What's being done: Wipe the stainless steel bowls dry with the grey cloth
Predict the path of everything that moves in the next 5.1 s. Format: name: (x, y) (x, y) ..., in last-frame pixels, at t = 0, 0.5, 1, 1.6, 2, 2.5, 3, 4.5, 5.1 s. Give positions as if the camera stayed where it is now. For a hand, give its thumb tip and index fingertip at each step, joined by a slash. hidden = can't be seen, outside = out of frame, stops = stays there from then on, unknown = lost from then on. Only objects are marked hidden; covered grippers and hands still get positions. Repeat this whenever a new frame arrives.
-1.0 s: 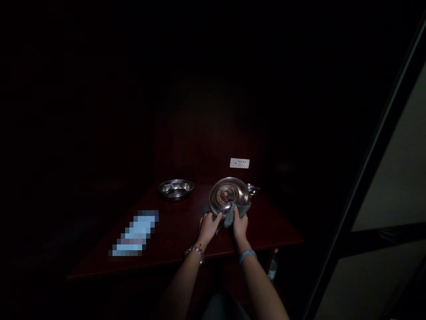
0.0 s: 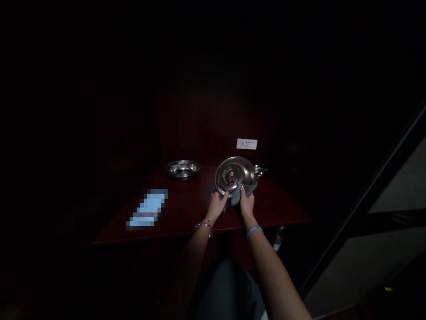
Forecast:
left hand: (227, 194)/(226, 192) (224, 193)/(225, 191) (220, 186)/(223, 184) (231, 195)/(230, 187) (224, 193)/(223, 187) (229, 193)/(227, 188) (232, 197)/(231, 195) (217, 185)/(219, 183) (230, 195)/(223, 185)

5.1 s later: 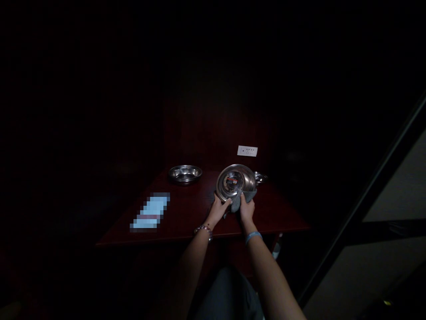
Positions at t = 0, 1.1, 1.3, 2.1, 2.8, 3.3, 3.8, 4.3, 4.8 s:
left hand: (231, 199)/(224, 189) (231, 200)/(228, 194) (226, 196)/(225, 192) (231, 201)/(227, 202) (223, 192)/(223, 196) (231, 200)/(229, 203) (222, 193)/(224, 197) (231, 198)/(228, 198) (227, 198)/(227, 199)

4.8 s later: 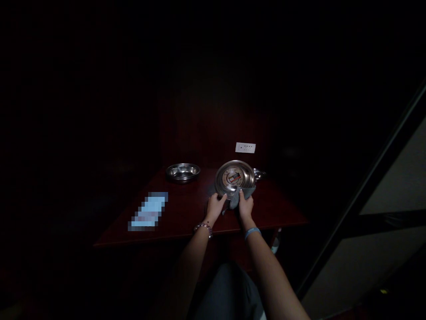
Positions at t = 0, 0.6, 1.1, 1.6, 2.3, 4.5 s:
large stainless steel bowl: (235, 180) (234, 180) (233, 180) (233, 180) (228, 182) (234, 192)
grey cloth: (239, 196) (239, 196) (239, 196) (238, 196) (237, 196) (230, 194)
left hand: (226, 195)/(226, 196) (226, 192)/(225, 192) (228, 197)/(226, 201) (224, 194)/(225, 196) (218, 191)/(221, 191) (218, 188)/(223, 190)
right hand: (241, 190)/(241, 190) (241, 190)/(240, 190) (240, 190)/(240, 190) (240, 190)/(240, 190) (238, 189)/(236, 190) (226, 207)/(222, 198)

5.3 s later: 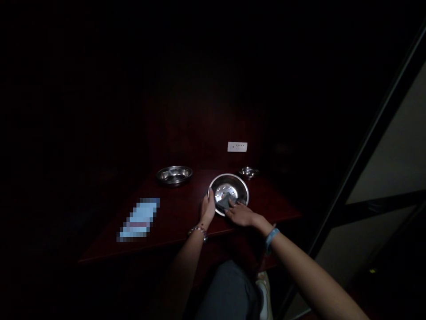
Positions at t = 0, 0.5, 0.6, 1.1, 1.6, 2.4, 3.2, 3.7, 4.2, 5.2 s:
grey cloth: (228, 204) (236, 204) (240, 199) (224, 196) (235, 210) (231, 209) (241, 205) (235, 207) stops
right hand: (224, 211)/(223, 207) (228, 213)/(227, 208) (231, 210)/(229, 203) (215, 205)/(213, 199) (230, 222)/(223, 212) (224, 220)/(221, 209) (236, 216)/(234, 208) (228, 219)/(224, 211) stops

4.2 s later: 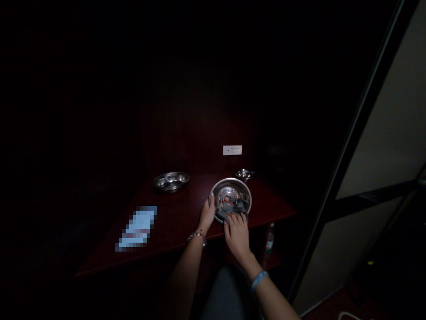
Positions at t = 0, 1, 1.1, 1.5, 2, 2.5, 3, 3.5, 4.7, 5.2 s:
grey cloth: (231, 211) (232, 211) (231, 211) (232, 211) (232, 211) (231, 211) (233, 210) (231, 195) (228, 206) (246, 212)
left hand: (213, 194)/(219, 197) (214, 194)/(220, 197) (214, 194)/(219, 197) (213, 194)/(219, 196) (213, 194)/(219, 197) (214, 194)/(219, 196) (213, 194)/(219, 198) (212, 194)/(217, 195) (202, 193)/(212, 191) (197, 193)/(208, 190)
right hand: (227, 222)/(223, 215) (228, 222)/(223, 215) (228, 222)/(223, 215) (228, 223)/(223, 215) (227, 223)/(223, 214) (227, 223)/(223, 214) (227, 219)/(225, 211) (223, 204)/(225, 194) (229, 217)/(219, 210) (244, 193)/(238, 194)

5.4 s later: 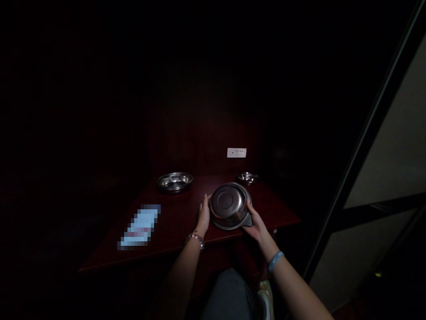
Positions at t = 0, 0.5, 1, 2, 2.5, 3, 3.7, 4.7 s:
grey cloth: (247, 219) (248, 210) (245, 199) (229, 195) (213, 200) (214, 202) (222, 195) (237, 208)
right hand: (245, 201)/(240, 203) (244, 203)/(238, 207) (243, 204)/(244, 192) (222, 189)/(222, 185) (205, 201)/(206, 196) (206, 202)/(206, 197) (214, 190)/(216, 190) (238, 204)/(239, 194)

